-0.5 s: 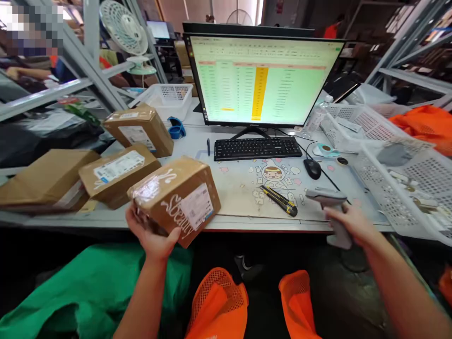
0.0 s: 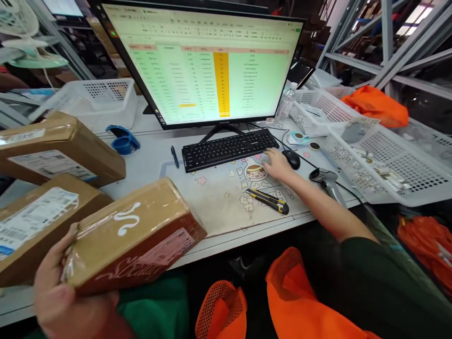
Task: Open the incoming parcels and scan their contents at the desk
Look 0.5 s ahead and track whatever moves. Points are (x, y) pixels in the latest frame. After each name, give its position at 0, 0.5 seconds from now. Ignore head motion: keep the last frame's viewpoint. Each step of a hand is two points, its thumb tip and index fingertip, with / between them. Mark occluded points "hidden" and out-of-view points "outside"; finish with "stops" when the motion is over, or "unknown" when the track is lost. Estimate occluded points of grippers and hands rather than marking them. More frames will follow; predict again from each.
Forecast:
right hand: (268, 163)/(267, 156) (255, 159)/(256, 152)

